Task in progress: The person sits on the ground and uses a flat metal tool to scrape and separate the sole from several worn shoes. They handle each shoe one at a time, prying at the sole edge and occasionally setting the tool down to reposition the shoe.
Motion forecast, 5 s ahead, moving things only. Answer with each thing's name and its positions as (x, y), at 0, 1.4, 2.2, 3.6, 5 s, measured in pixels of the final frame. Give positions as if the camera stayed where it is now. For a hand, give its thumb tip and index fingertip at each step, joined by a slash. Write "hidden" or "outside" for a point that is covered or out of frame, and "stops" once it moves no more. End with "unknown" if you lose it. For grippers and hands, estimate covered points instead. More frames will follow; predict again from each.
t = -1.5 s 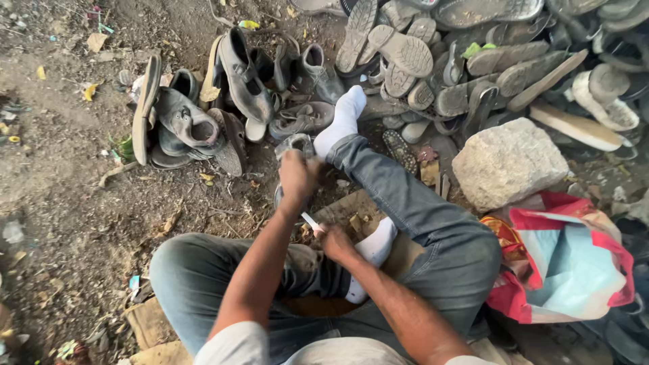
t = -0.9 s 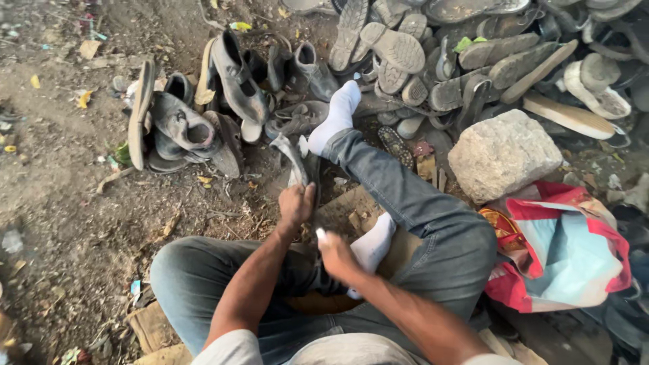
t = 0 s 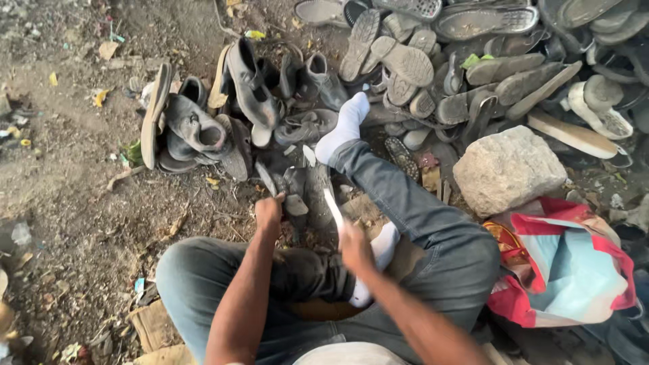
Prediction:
knife with pale pink handle: (335, 211) (312, 225) (343, 218) (335, 205) (339, 205)
dusty grey shoe upper: (276, 187) (255, 184) (292, 169) (303, 159) (241, 125)
dusty grey shoe sole: (318, 198) (318, 198) (318, 198) (318, 198) (304, 202)
left hand: (281, 193)/(284, 201) (281, 199)/(264, 210) (310, 194)/(297, 187) (329, 202)/(312, 179) (237, 135)/(233, 140)
right hand: (342, 230)/(340, 229) (318, 230)/(317, 227) (351, 231)/(349, 229) (344, 216)/(339, 208) (332, 226)/(343, 221)

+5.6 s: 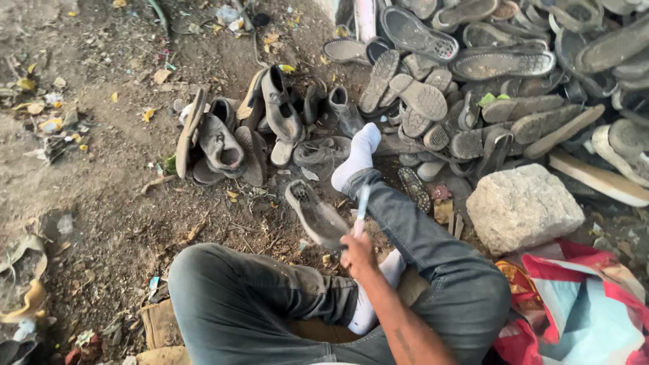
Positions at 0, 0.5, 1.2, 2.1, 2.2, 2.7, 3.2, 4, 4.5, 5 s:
knife with pale pink handle: (361, 214) (481, 118) (335, 222) (342, 221) (339, 224) (327, 212) (321, 230) (302, 236) (310, 240) (316, 251)
dusty grey shoe sole: (317, 216) (439, 143) hidden hidden hidden hidden hidden hidden hidden hidden
dark leather shoe upper: (281, 106) (281, 106) (288, 93) (315, 202) (311, 194) (304, 197) (307, 200) (307, 195) (316, 201) (335, 194)
left hand: (143, 226)/(145, 227) (282, 194)/(280, 185) (302, 121)/(292, 119) (304, 206)/(302, 206) (305, 205)/(305, 203) (305, 209)/(307, 207) (304, 209)/(306, 201) (305, 200)/(303, 193) (303, 218)/(300, 211) (345, 216)/(341, 216)
right hand: (343, 238)/(350, 235) (454, 140)/(453, 144) (343, 236)/(344, 244) (353, 240)/(351, 240) (349, 241)/(349, 238) (327, 223)/(328, 215) (321, 227)/(318, 226) (306, 237)/(303, 234) (312, 247)/(310, 258) (344, 230)/(344, 228)

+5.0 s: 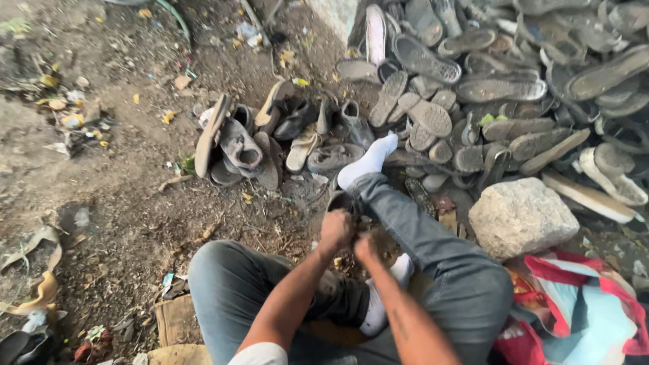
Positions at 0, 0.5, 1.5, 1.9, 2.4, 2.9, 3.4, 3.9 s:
knife with pale pink handle: (325, 262) (330, 272) hidden hidden hidden (344, 221) (340, 243) (334, 239)
dark leather shoe upper: (343, 206) (349, 197) (350, 196) (358, 202) (352, 211) (310, 226) (312, 219) (313, 212)
left hand: (352, 227)/(348, 228) (365, 213)/(360, 221) (359, 201)/(360, 201) (373, 194)/(369, 195) (356, 232)/(357, 224) (336, 215)/(334, 213) (333, 209)/(329, 206) (325, 208)/(323, 206)
right hand: (352, 241)/(351, 240) (344, 289)/(345, 290) (343, 251)/(338, 250) (342, 233)/(337, 235) (357, 251)/(355, 244) (343, 223)/(344, 223) (342, 246)/(342, 247) (336, 251)/(335, 253)

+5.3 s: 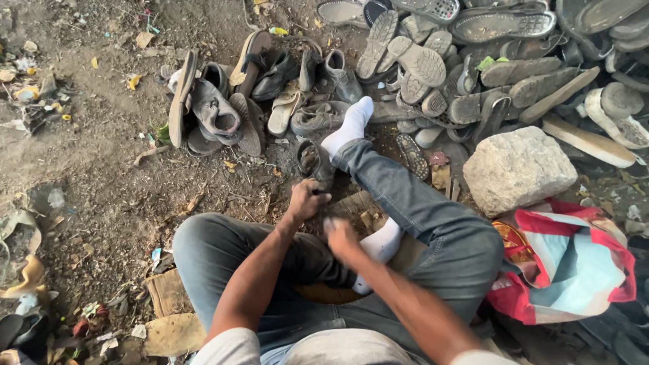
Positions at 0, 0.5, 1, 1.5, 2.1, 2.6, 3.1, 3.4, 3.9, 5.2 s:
knife with pale pink handle: (328, 223) (327, 232) (335, 211) (308, 174) (301, 199) (335, 236) (542, 252) hidden hidden (578, 264)
dark leather shoe upper: (313, 167) (315, 166) (289, 175) (287, 172) (286, 189) (264, 207) hidden hidden hidden hidden
thin black insole: hidden hidden hidden hidden hidden hidden hidden hidden (322, 168) (308, 169)
red and light blue bag: (563, 262) (563, 262) (563, 262) (563, 262) (563, 262) (563, 262) (563, 262) (567, 264) (547, 262) (566, 261)
left hand: (328, 199)/(323, 193) (324, 185)/(321, 187) (310, 182)/(300, 180) (297, 196)/(289, 192) (286, 205)/(279, 205) (261, 214)/(259, 210) (327, 219)/(322, 211) (325, 202)/(317, 195) (338, 201)/(318, 182) (298, 183)/(299, 180)
right hand: (327, 221)/(330, 229) (321, 231)/(319, 237) (339, 234)/(336, 226) (312, 181)/(311, 175) (314, 207)/(310, 207) (347, 237)/(339, 232) (541, 270)/(543, 256) (563, 292)/(565, 290) (537, 247)/(550, 247) (617, 304)/(598, 294)

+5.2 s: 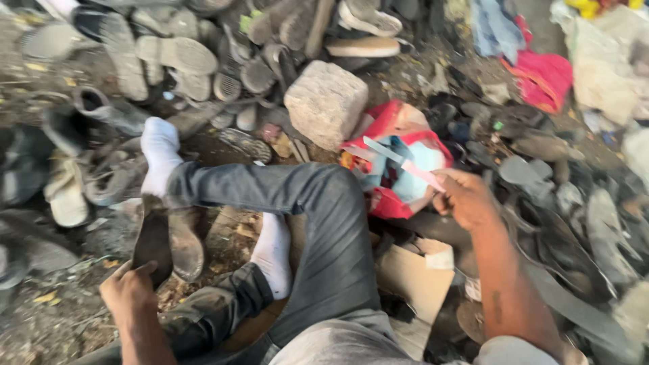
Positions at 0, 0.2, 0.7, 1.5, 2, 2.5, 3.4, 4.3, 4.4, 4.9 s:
knife with pale pink handle: (408, 165) (368, 149) (329, 85) (319, 75) (319, 96) (262, 149) (232, 204) (179, 248) (194, 249) (181, 246)
brown hollow shoe sole: (187, 243) (187, 243) (187, 243) (183, 250) (105, 288) outside outside stops
grey-brown lace-up shoe: (115, 176) (115, 176) (115, 176) (115, 176) (115, 176) (115, 176) (157, 233) (162, 233) stops
left hand: (152, 265)/(152, 260) (159, 278)/(159, 273) (163, 267)/(157, 269) (174, 266)/(179, 277) (102, 305)/(115, 316) (100, 130)/(101, 130) (181, 259)/(170, 245) (171, 250)/(171, 247) stops
right hand: (443, 178)/(431, 178) (398, 163)/(387, 158) (339, 86)/(341, 85) (331, 93)/(335, 95) (335, 104)/(336, 101) (275, 166)/(273, 164) (244, 213)/(239, 210) (192, 251)/(185, 246) (202, 253)/(194, 245) (199, 256)/(191, 247)

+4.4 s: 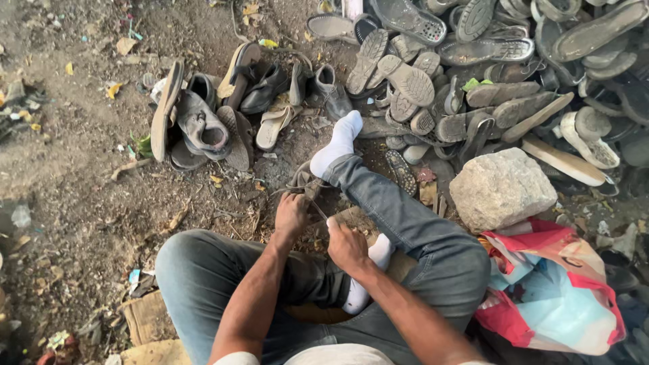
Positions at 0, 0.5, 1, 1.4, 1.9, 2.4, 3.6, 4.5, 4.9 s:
knife with pale pink handle: (324, 216) (316, 207) (312, 193) (329, 201) (343, 225) (345, 230) (332, 234) (334, 196) (325, 209)
grey-brown lace-up shoe: (305, 187) (307, 188) (312, 184) (326, 187) (333, 193) (332, 193) (332, 194) (310, 194) (304, 192)
left hand: (302, 206)/(304, 197) (304, 202)/(304, 197) (309, 199)/(306, 194) (327, 206)/(327, 205) (327, 203)/(329, 201) (325, 202)/(327, 199) (327, 193)/(330, 195) (324, 191)/(320, 184) (319, 184)/(317, 184)
right hand: (328, 224)/(325, 213) (323, 223)/(321, 212) (324, 214)/(324, 218) (338, 225)/(337, 227) (343, 242)/(344, 238) (341, 244)/(344, 242) (331, 235)/(324, 242) (332, 197)/(334, 202) (326, 216)/(326, 217)

